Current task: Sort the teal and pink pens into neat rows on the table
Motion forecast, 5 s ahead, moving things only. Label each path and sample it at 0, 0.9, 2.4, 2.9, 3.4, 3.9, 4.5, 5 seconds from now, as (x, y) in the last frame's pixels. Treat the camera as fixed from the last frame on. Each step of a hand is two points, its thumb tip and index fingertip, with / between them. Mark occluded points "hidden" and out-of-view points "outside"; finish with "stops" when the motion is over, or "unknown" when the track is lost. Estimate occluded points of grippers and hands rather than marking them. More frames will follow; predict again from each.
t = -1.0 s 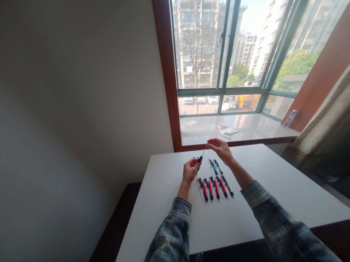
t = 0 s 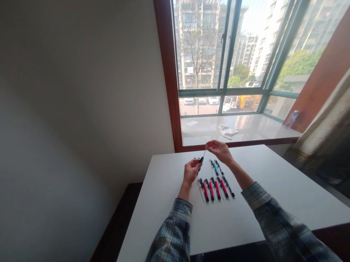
teal pen: (201, 162) (201, 159) (204, 164) (210, 165) (211, 165) stops
black pen grip section: hidden (212, 140) (221, 161) (218, 164) (218, 165) (218, 165) (219, 167) hidden
left hand: (203, 162)/(202, 161) (201, 161)/(200, 159) (204, 165)/(206, 164) (207, 167)/(210, 165) stops
right hand: (206, 147)/(206, 145) (212, 142)/(209, 137) (225, 162)/(222, 159) (222, 165)/(221, 162) (222, 164)/(222, 168) (222, 164)/(221, 167) (222, 164)/(223, 170) (221, 167)/(219, 165)

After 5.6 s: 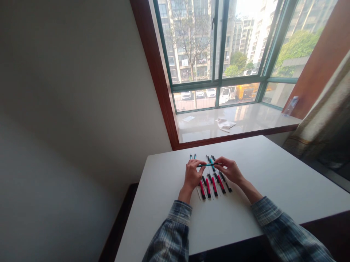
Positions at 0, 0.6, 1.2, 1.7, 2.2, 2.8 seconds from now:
teal pen: (208, 165) (208, 165) (208, 158) (209, 159) (199, 164) (200, 168)
left hand: (205, 166)/(207, 165) (205, 166)/(208, 165) (198, 160)/(196, 152) (200, 161)/(198, 154) (191, 158)/(188, 154) (194, 158)/(190, 153)
right hand: (215, 166)/(215, 165) (214, 167)/(215, 167) (218, 161)/(219, 164) (218, 161)/(218, 164) (211, 171)/(207, 168) (209, 179)/(205, 173)

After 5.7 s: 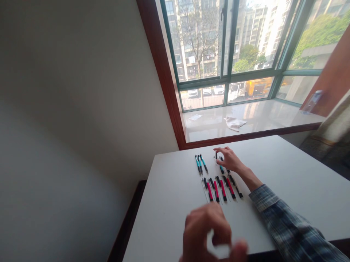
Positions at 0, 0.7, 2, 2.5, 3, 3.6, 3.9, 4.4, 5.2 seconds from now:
black pen top with clip: (216, 156) (199, 164) (198, 165) (204, 165) (204, 165) (204, 166) (205, 166) (201, 161) (206, 162)
right hand: (218, 160)/(213, 150) (211, 161)/(207, 156) (208, 161)/(207, 162) (210, 165)/(208, 163) (210, 165)/(208, 165) (210, 166)/(210, 168) (209, 164)/(212, 171) (216, 164)/(212, 160) (227, 202)/(219, 195)

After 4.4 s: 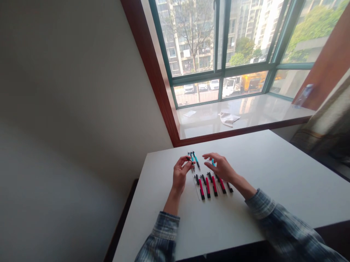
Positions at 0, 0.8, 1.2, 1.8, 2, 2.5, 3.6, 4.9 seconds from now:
teal pen: (213, 162) (213, 162) (213, 162) (213, 162) (214, 162) (196, 168) (194, 165) (188, 162)
right hand: (207, 162)/(203, 158) (215, 200)/(207, 194) (212, 154)/(209, 137) (217, 170)/(209, 152) (215, 169)/(208, 152) (199, 175)/(190, 157) (210, 158)/(210, 160) (213, 210)/(208, 203)

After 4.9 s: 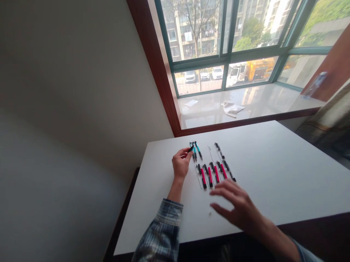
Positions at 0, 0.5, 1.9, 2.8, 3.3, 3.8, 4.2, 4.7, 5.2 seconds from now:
thin pen refill: (211, 154) (211, 154) (210, 152) (197, 135) (187, 142) (196, 144) (193, 142) (199, 146) (202, 147)
right hand: (214, 198)/(209, 191) (211, 214)/(208, 218) (211, 152)/(213, 152) (196, 138)/(196, 137) (202, 140)/(202, 140) (210, 148)/(209, 149) (213, 145)/(213, 146) (207, 143)/(206, 142) (210, 141)/(211, 139)

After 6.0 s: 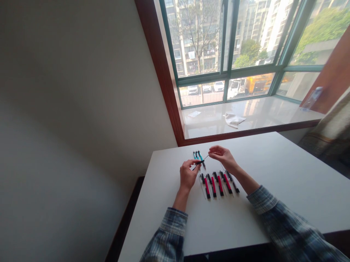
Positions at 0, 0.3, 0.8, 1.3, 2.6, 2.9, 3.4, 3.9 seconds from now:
black pen grip section: hidden hidden (208, 154) (212, 149) (209, 154) (206, 158) stops
right hand: (210, 156)/(210, 151) (205, 164)/(203, 158) (211, 154)/(209, 153) (214, 150)/(212, 148) (211, 154)/(209, 152) (208, 159)/(206, 157) (208, 159)/(210, 162) (208, 161)/(207, 158)

